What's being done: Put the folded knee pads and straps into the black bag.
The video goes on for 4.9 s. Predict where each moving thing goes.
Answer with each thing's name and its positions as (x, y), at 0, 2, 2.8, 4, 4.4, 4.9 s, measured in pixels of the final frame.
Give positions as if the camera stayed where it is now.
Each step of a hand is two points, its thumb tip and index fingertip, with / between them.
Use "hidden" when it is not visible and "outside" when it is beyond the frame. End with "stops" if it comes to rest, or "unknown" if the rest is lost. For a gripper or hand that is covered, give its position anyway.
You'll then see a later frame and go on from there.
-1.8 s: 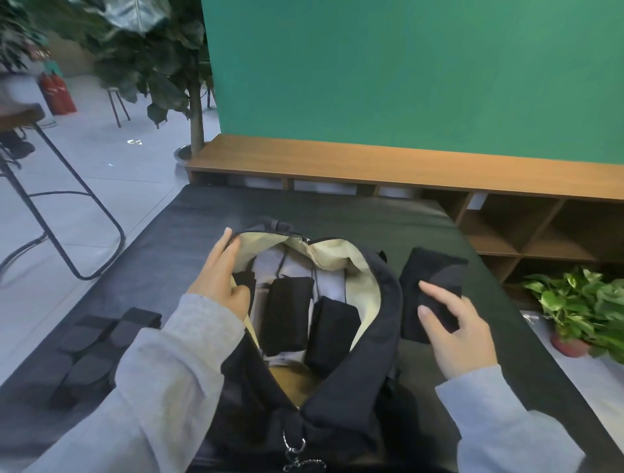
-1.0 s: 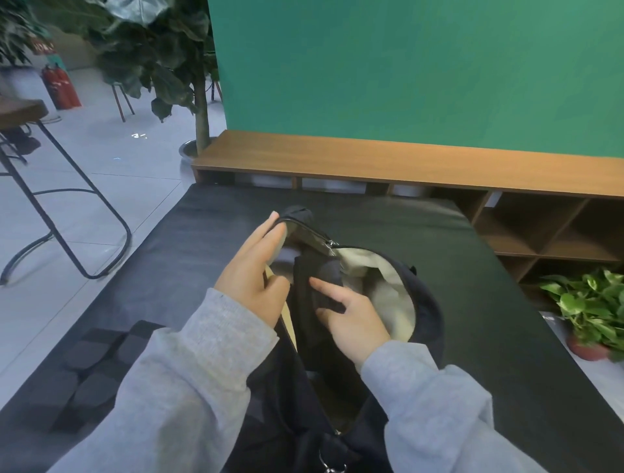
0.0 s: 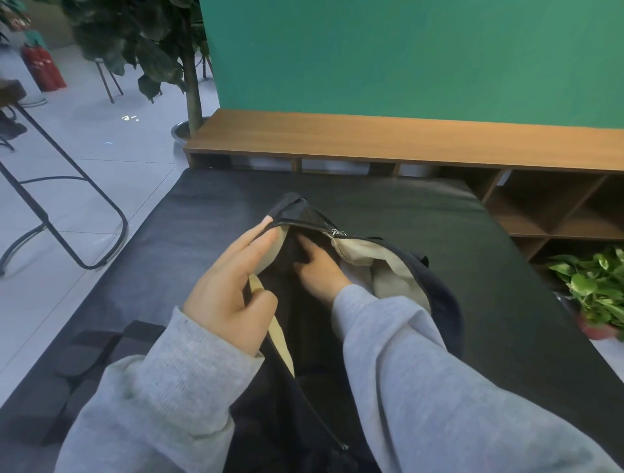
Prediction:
black duffel bag: (327, 356) (359, 325) (362, 322) (381, 321) stops
folded black strap: (44, 398) hidden hidden (46, 408) (55, 404) (61, 410)
folded black strap: hidden hidden hidden (131, 403) (135, 404) (138, 414)
left hand: (263, 286)/(287, 223) (337, 251)/(318, 239) (233, 292)/(280, 270) (72, 400)/(53, 400) (37, 403)/(31, 393) (61, 407)/(35, 396)
right hand: (296, 266)/(292, 234) (519, 278)/(491, 262) (337, 341)/(338, 280) (146, 380)/(181, 353) (140, 392)/(173, 368) (151, 402)/(179, 403)

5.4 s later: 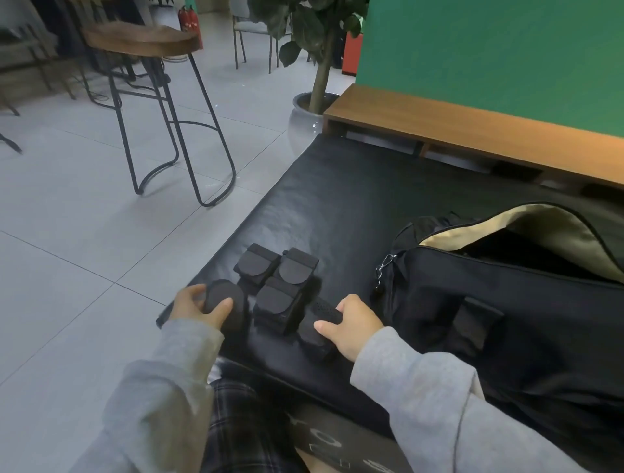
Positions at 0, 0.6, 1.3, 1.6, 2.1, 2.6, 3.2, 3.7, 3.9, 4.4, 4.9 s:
black duffel bag: (517, 317) (517, 317) (517, 317) (517, 317) (513, 327) (523, 323) (532, 319) stops
folded black strap: (224, 302) (397, 264) (553, 248) (585, 248) (510, 272) (444, 271) hidden hidden hidden hidden hidden
folded black strap: (319, 327) (466, 248) (604, 242) outside (539, 261) (462, 260) hidden hidden hidden hidden hidden
left hand: (229, 299)/(204, 284) (396, 277)/(385, 240) (552, 262)/(543, 223) (507, 266)/(505, 221) (489, 330)/(493, 333) (473, 337)/(481, 331) (401, 305)/(405, 266) (270, 304)/(236, 288) (270, 297)/(249, 293) (275, 311)/(259, 292) (276, 317)/(264, 298)
right hand: (316, 319)/(337, 309) (465, 242)/(468, 229) (565, 248)/(563, 224) (605, 242)/(623, 219) (511, 268)/(536, 249) (447, 272)/(461, 257) (467, 247)/(470, 225) (336, 271)/(335, 254) (314, 275)/(323, 262) (294, 265)/(310, 251) (293, 275)/(309, 263)

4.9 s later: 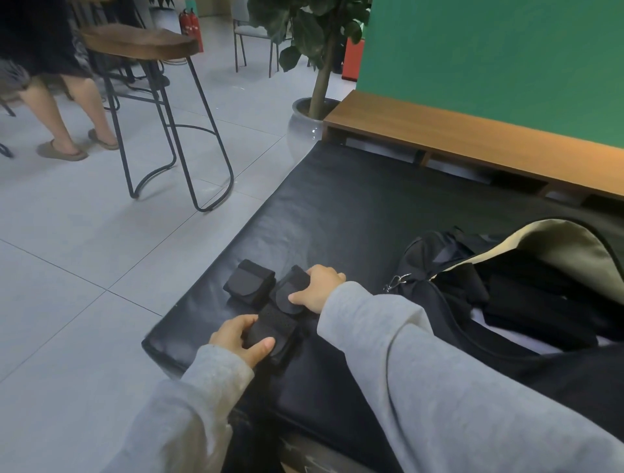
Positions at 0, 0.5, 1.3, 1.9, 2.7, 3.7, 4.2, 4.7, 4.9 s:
black duffel bag: (527, 336) (527, 336) (527, 336) (537, 360) (520, 364) (568, 361) (578, 369) (564, 372) (561, 369)
folded black strap: (291, 291) (328, 293) (527, 302) (615, 298) (611, 313) (477, 320) hidden hidden hidden
folded black strap: (272, 332) (289, 339) (493, 326) (573, 301) (567, 313) (467, 325) hidden hidden hidden
left hand: (270, 340)/(259, 317) (285, 348)/(285, 322) (467, 334)/(481, 302) (465, 340)/(484, 313) (430, 327)/(441, 311) (463, 366)/(461, 339) (399, 332)/(415, 296) (285, 313)/(263, 252) (281, 305)/(255, 248)
right hand: (290, 294)/(306, 280) (325, 301)/(336, 281) (483, 331)/(502, 280) (559, 307)/(593, 284) (573, 314)/(605, 291) (466, 331)/(464, 285) (458, 305)/(448, 281) (414, 318)/(418, 285) (413, 322)/(416, 287)

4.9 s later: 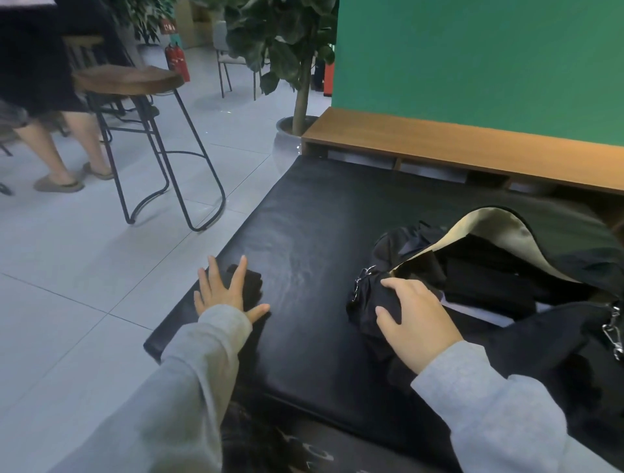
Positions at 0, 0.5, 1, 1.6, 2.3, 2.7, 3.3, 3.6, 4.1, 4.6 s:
black duffel bag: (497, 327) (495, 326) (498, 324) (489, 327) (489, 330) (491, 329) (519, 330) (536, 344) (506, 328) (503, 314)
folded black strap: (241, 286) (258, 287) (397, 261) (447, 274) (445, 281) (441, 282) hidden hidden hidden hidden
left hand: (268, 302)/(241, 253) (263, 301)/(262, 272) (398, 281)/(416, 240) (454, 294)/(470, 264) (445, 296)/(454, 253) (414, 272)/(386, 259) (438, 229)/(403, 223) (461, 254)/(424, 248) outside/(597, 302) outside
right hand: (376, 301)/(379, 272) (373, 299)/(380, 269) (476, 281)/(473, 255) (570, 288)/(596, 256) (589, 314)/(623, 270) (601, 308)/(612, 277) outside outside outside outside

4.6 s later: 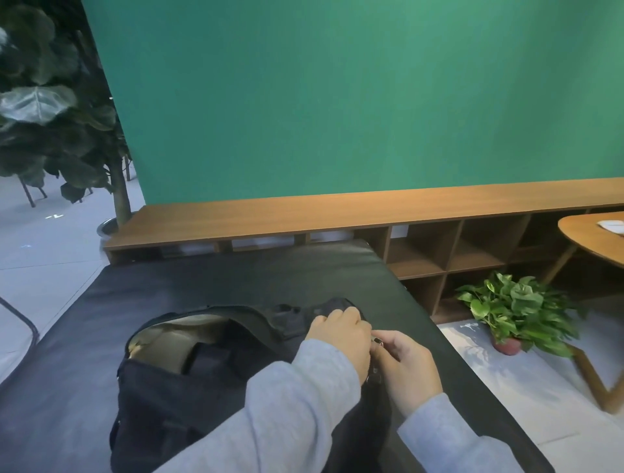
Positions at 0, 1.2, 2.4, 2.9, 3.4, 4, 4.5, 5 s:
black duffel bag: (249, 390) (255, 409) (250, 406) (257, 404) (258, 371) (258, 364) (242, 297) (216, 209)
left hand: (364, 337)/(365, 320) (260, 319)/(259, 335) (126, 354)/(126, 335) (213, 361)/(223, 348) (213, 371)/(225, 352) (219, 364)/(228, 350) (206, 255)/(215, 257) (184, 174)/(178, 178)
right hand: (370, 347)/(362, 339) (369, 340)/(361, 331) (297, 348)/(294, 349) (305, 345)/(307, 339) (292, 367)/(295, 351) (284, 365)/(285, 355) (280, 270)/(288, 264) (250, 176)/(258, 179)

